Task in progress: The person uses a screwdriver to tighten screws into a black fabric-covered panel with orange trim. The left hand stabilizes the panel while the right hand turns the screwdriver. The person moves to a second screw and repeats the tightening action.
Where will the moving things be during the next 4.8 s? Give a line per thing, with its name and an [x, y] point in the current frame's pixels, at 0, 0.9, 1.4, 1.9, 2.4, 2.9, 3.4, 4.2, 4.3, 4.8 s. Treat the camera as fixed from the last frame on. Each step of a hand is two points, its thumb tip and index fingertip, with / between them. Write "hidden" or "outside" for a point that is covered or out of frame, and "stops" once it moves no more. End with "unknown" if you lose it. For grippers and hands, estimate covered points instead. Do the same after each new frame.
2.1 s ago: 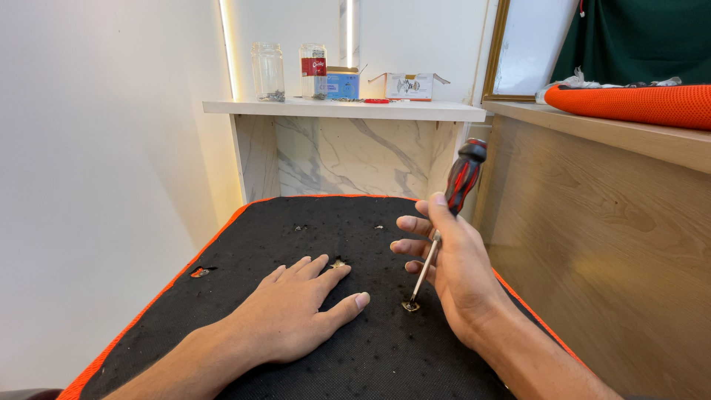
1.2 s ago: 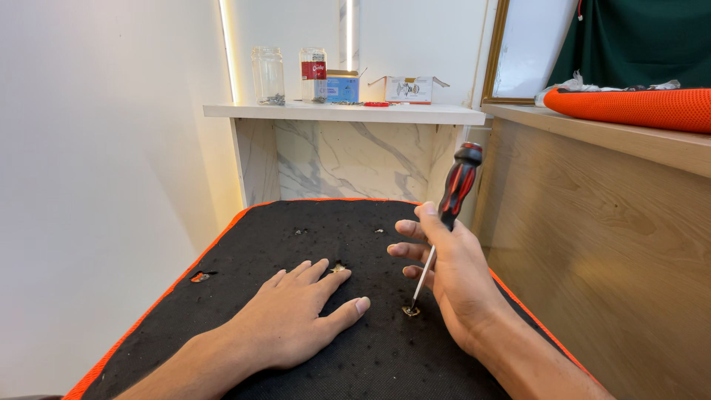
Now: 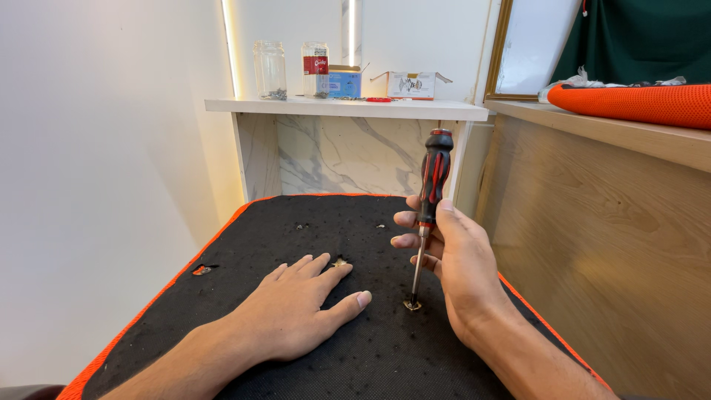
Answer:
red and black screwdriver: [428, 210] [439, 205] [443, 208] [426, 204] [442, 207] [440, 210] [450, 208] [429, 206] [439, 209] [438, 204]
right hand: [447, 198]/[410, 205] [425, 198]/[409, 215] [425, 200]/[411, 214] [418, 206]/[411, 215] [424, 204]/[416, 214] [425, 203]/[411, 213] [437, 198]/[418, 208] [419, 205]/[411, 215] [427, 203]/[409, 217] [438, 199]/[413, 212]

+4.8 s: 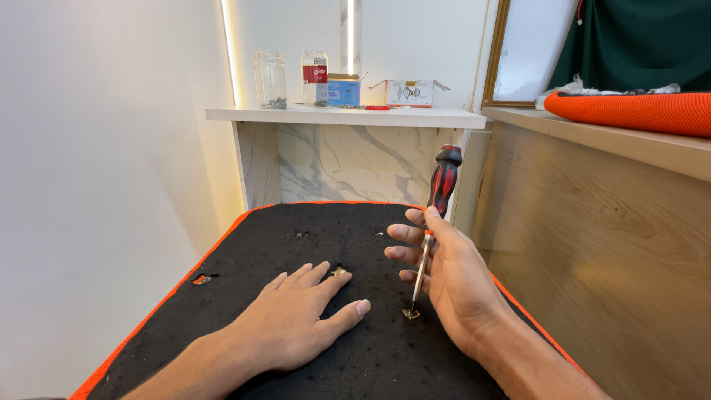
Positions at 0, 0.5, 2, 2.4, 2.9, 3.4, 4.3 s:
red and black screwdriver: [435, 212] [431, 213] [442, 217] [452, 226] [448, 226] [445, 218] [436, 214]
left hand: [361, 308]/[340, 275] [360, 307]/[339, 277] [292, 328]/[282, 275] [298, 308]/[284, 274] stops

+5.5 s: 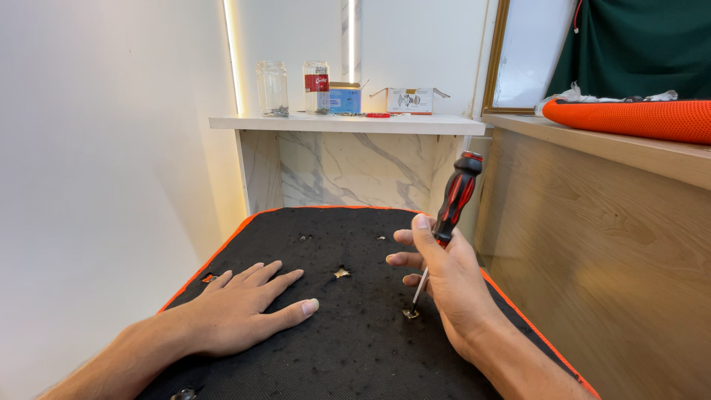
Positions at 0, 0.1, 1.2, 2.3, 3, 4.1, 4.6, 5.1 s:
red and black screwdriver: [444, 228] [442, 224] [439, 223] [446, 217] [436, 221] [436, 218] [433, 216] [427, 214]
right hand: [423, 216]/[411, 230] [432, 213]/[413, 224] [419, 214]/[415, 225] [447, 210]/[418, 223] [424, 216]/[414, 228] [442, 214]/[417, 216] [437, 210]/[414, 218] [419, 208]/[411, 219]

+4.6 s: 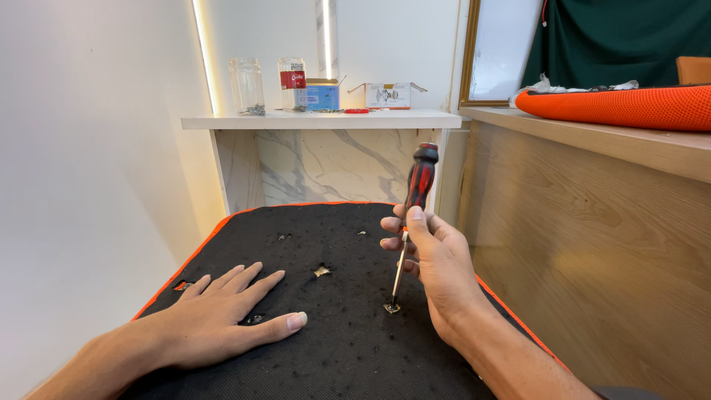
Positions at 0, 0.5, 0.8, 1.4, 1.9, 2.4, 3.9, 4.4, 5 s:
red and black screwdriver: [412, 212] [406, 211] [410, 212] [424, 215] [426, 220] [415, 211] [412, 213] [420, 216] [406, 216]
right hand: [416, 206]/[394, 215] [398, 205]/[392, 216] [415, 204]/[389, 211] [411, 205]/[404, 219] [409, 208]/[396, 223] [414, 207]/[388, 222] [414, 209]/[392, 215] [425, 208]/[401, 215] [390, 212]/[391, 219]

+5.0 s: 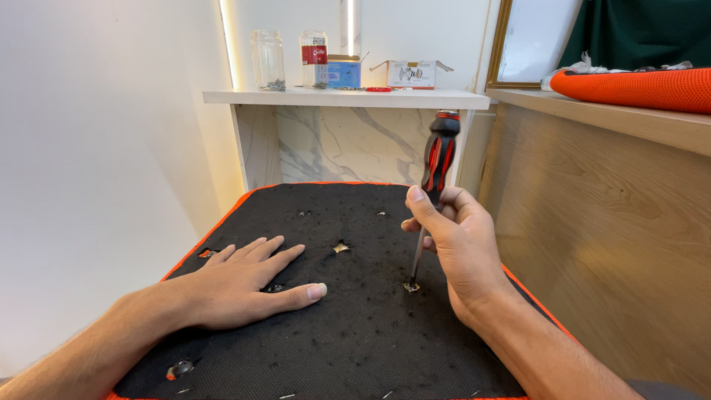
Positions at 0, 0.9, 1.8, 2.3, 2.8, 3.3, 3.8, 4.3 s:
red and black screwdriver: [431, 192] [440, 192] [440, 190] [453, 201] [456, 197] [449, 189] [439, 190] [425, 186]
right hand: [415, 187]/[414, 196] [424, 185]/[421, 195] [432, 184]/[423, 196] [428, 190]/[424, 196] [441, 184]/[427, 196] [447, 178]/[419, 194] [443, 186]/[416, 192] [417, 187]/[406, 193]

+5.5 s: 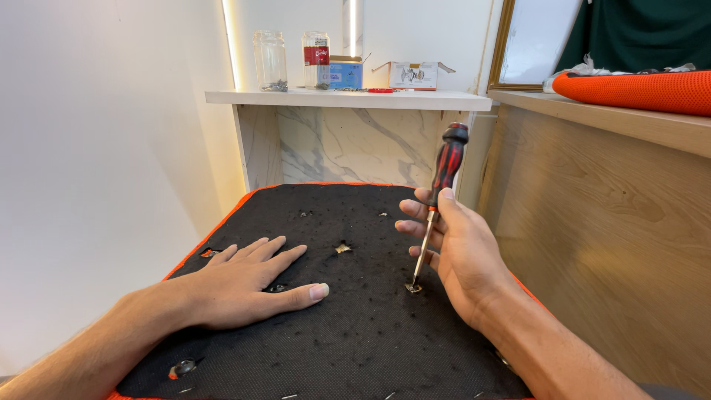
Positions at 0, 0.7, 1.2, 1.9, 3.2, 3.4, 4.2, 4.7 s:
red and black screwdriver: [439, 193] [457, 203] [439, 193] [432, 189] [431, 189] [455, 201] [447, 196] [460, 199]
right hand: [445, 189]/[416, 198] [429, 192]/[423, 200] [430, 192]/[417, 204] [426, 186]/[415, 197] [425, 186]/[411, 196] [437, 184]/[425, 196] [433, 189]/[421, 200] [452, 183]/[428, 199]

